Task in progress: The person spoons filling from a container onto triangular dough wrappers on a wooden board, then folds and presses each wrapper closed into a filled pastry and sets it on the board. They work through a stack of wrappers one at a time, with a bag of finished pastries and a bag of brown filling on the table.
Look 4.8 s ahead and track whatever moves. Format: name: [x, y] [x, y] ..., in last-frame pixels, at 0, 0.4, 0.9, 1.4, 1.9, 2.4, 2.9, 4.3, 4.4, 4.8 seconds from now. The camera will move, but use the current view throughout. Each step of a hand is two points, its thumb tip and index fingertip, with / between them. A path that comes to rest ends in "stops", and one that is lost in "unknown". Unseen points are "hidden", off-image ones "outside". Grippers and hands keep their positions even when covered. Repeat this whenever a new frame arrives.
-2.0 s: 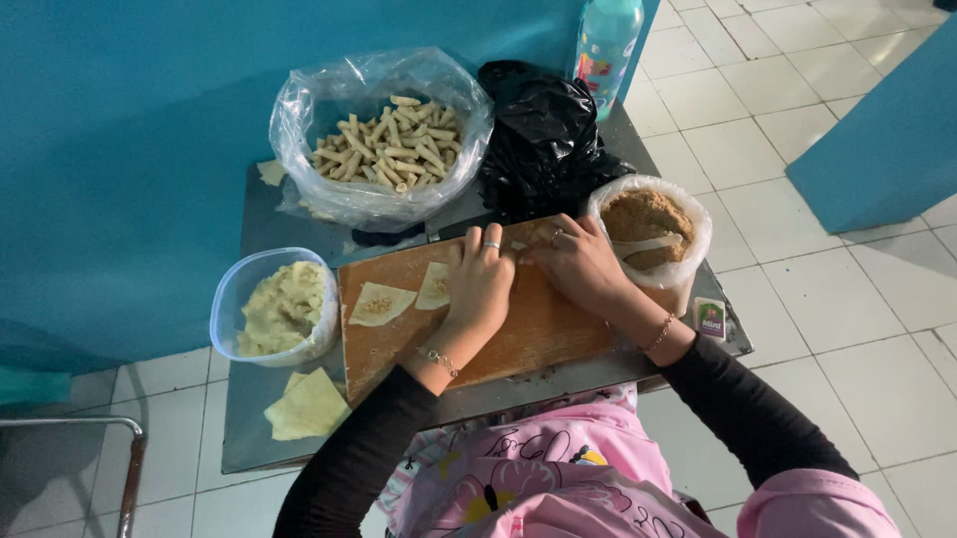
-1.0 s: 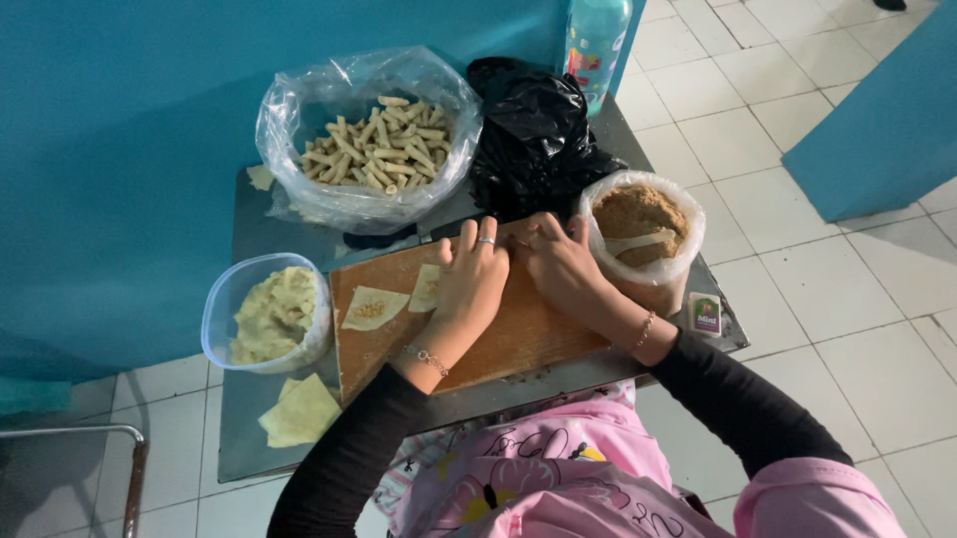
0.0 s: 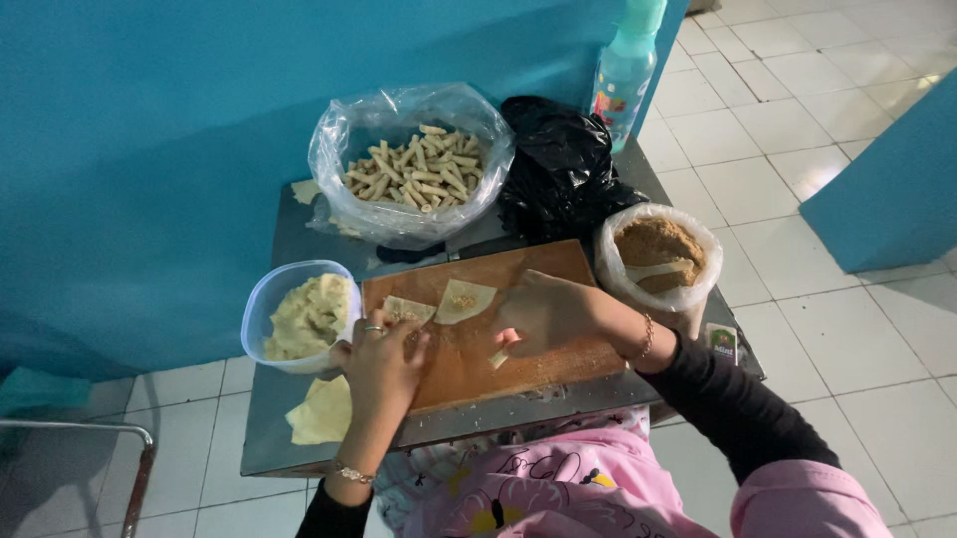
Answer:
filled dough wrapper: [465, 300] [465, 300] [466, 299] [463, 299] [462, 296] [462, 293] [457, 289] stops
left hand: [423, 336]/[414, 329] [438, 327]/[425, 324] [434, 320]/[429, 316] [448, 321]/[439, 309] [458, 297]/[451, 277] [465, 303]/[459, 288] [459, 313]/[458, 307] [453, 298]/[449, 295] [453, 297]/[444, 295] [446, 302]/[444, 297]
right hand: [506, 344]/[511, 341] [443, 269]/[426, 225] [494, 301]/[498, 289] [488, 302]/[488, 288] [484, 301]/[480, 273] [479, 307]/[467, 276] [479, 307]/[466, 271] [465, 299]/[463, 294] stops

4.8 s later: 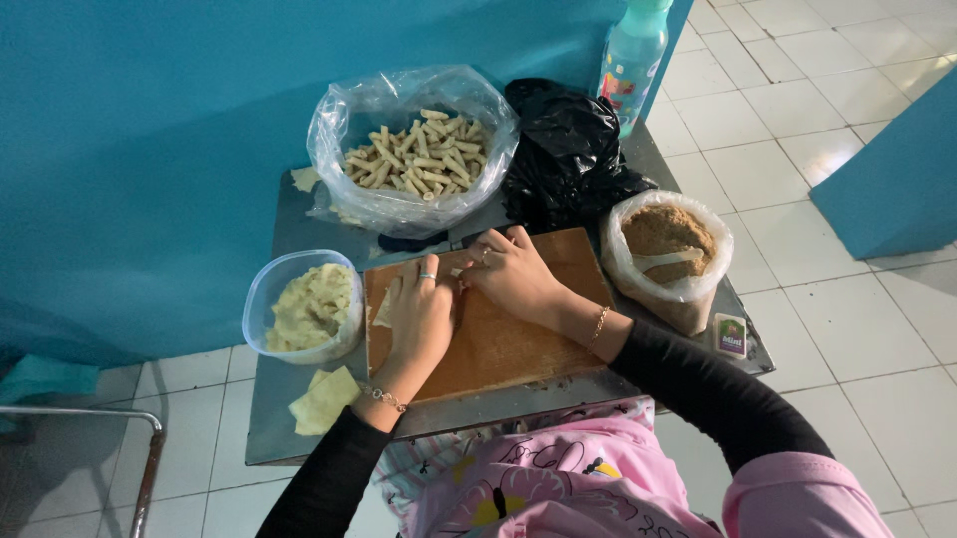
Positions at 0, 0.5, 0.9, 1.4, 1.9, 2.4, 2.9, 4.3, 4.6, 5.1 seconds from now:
filled dough wrapper: [456, 273] [455, 271] [456, 269] [448, 267] [464, 346] [403, 117] hidden hidden hidden hidden
left hand: [449, 292]/[447, 286] [448, 291]/[444, 286] [440, 297]/[438, 292] [425, 302]/[425, 294] [368, 332]/[361, 320] [379, 328]/[372, 320] [377, 323]/[376, 309] [376, 337]/[383, 330] [374, 332]/[377, 332] [374, 327]/[383, 322]
right hand: [474, 285]/[468, 284] [472, 280]/[468, 275] [477, 282]/[462, 272] [470, 274]/[452, 263] [465, 347]/[469, 337] [437, 293]/[440, 281] [431, 308]/[433, 295] [425, 312]/[390, 289] [413, 316]/[393, 288] [418, 307]/[402, 296]

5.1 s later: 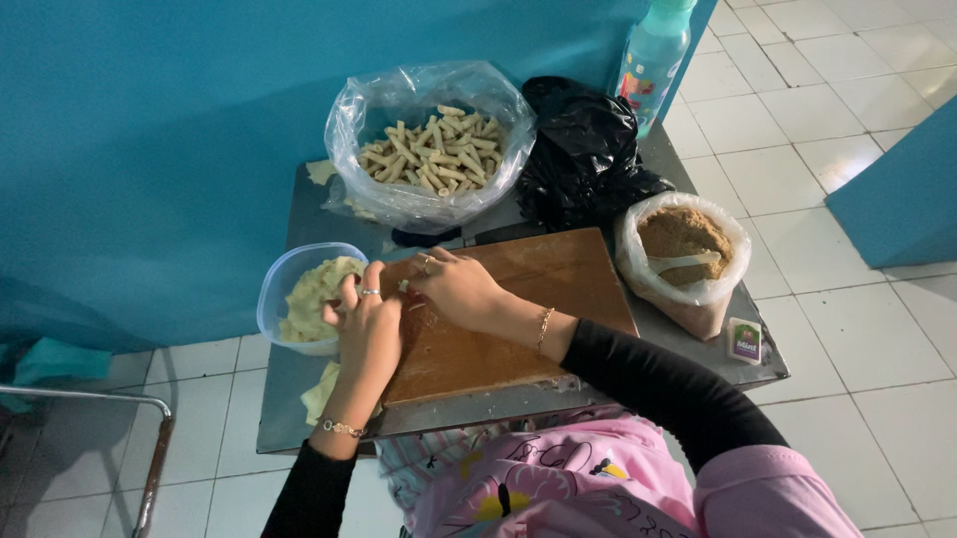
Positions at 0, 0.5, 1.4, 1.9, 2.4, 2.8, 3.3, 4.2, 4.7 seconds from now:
filled dough wrapper: [405, 287] [404, 286] [403, 285] [404, 290] [396, 285] [391, 278] [438, 200] hidden hidden
left hand: [384, 321]/[393, 317] [385, 315]/[393, 305] [385, 320]/[389, 320] [386, 316]/[389, 312] [376, 310]/[380, 297] [312, 373]/[286, 345] [321, 396]/[309, 381] [279, 358]/[274, 391] [268, 359]/[271, 396]
right hand: [428, 302]/[413, 291] [420, 298]/[405, 284] [424, 298]/[415, 291] [431, 297]/[414, 287] [423, 292]/[414, 281] [419, 281]/[406, 272] [440, 210]/[433, 203] [746, 262]/[754, 227] [769, 288]/[767, 271]

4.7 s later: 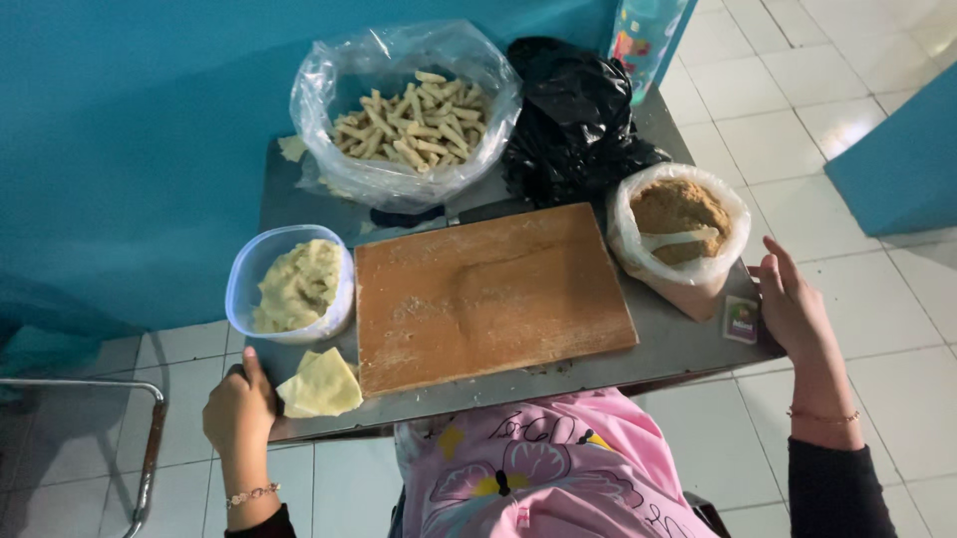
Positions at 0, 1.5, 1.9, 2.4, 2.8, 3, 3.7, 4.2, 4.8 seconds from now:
left hand: [251, 345]/[257, 381] [398, 428]/[397, 405] [433, 419]/[428, 397] [397, 429]/[398, 413] [405, 412]/[407, 399] [434, 421]/[433, 408] [403, 426]/[404, 415] [449, 434]/[449, 423] [330, 388]/[293, 362]
right hand: [766, 262]/[765, 244] [635, 411]/[626, 419] [648, 392]/[642, 400] [616, 385]/[613, 390] [608, 343]/[608, 345] [615, 348]/[615, 350] [595, 359]/[599, 354] [595, 388]/[592, 369] [566, 435]/[519, 410]

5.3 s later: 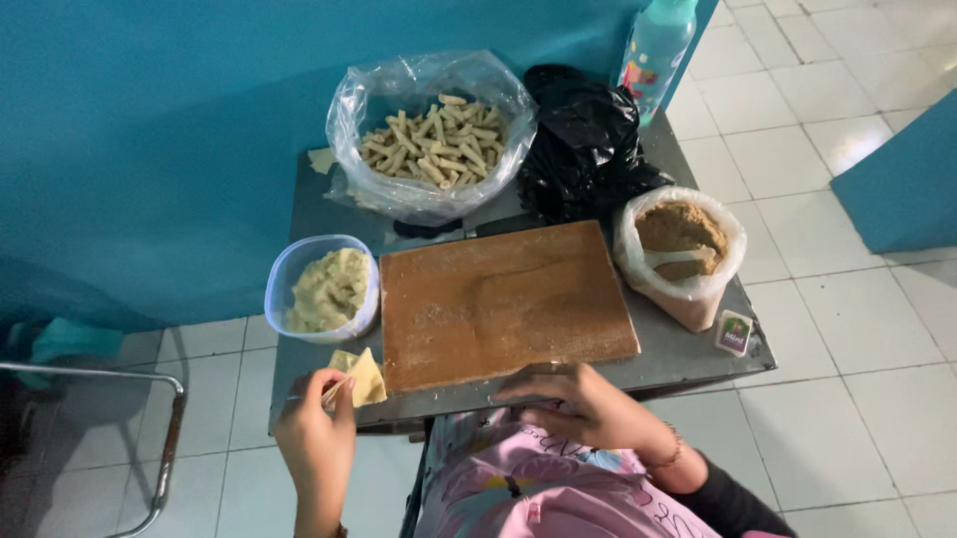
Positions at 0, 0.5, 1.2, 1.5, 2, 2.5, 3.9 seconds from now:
small stack of dough wrappers: [356, 381] [306, 381] [497, 355] [509, 379] [499, 357] [504, 341] [450, 336]
left hand: [349, 382]/[338, 382] [306, 380]/[289, 369] [498, 358]/[476, 345] [501, 368]/[481, 356] [513, 367]/[512, 356] [515, 366]/[499, 349] [429, 348]/[413, 361]
right hand: [527, 421]/[501, 397] [509, 402]/[491, 388] [514, 383]/[513, 354] [523, 377]/[514, 359] [525, 363]/[517, 353] [533, 359]/[525, 357] [702, 283]/[696, 277]

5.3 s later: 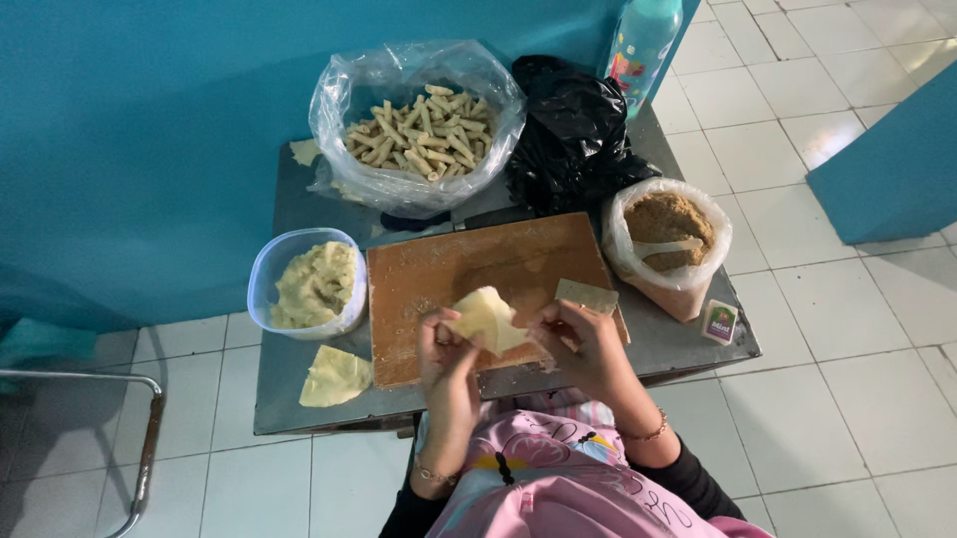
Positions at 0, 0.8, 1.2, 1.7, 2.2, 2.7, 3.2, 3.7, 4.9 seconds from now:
small stack of dough wrappers: [483, 320] [340, 343] [349, 345] [429, 319] [494, 331] [498, 334] [510, 323] [508, 340] [486, 325]
torn dough wrapper scrap: [513, 338] [421, 319] [270, 114] [305, 146] stops
thin triangular dough wrapper: hidden hidden hidden hidden hidden hidden hidden [525, 327] [514, 307]
left hand: [479, 342]/[457, 318] [323, 358]/[292, 338] [339, 355]/[309, 338] [436, 344]/[404, 331] [504, 361]/[489, 354] [490, 345]/[469, 316] [510, 361]/[509, 345] [500, 346]/[475, 307] [469, 332]/[450, 304]
right hand: [534, 335]/[539, 325] [435, 289]/[430, 280] [278, 137]/[257, 96] [437, 318]/[434, 290] [509, 365]/[508, 347] [530, 331]/[524, 330] [523, 346]/[522, 331] [528, 335]/[536, 332] [516, 344]/[514, 318]

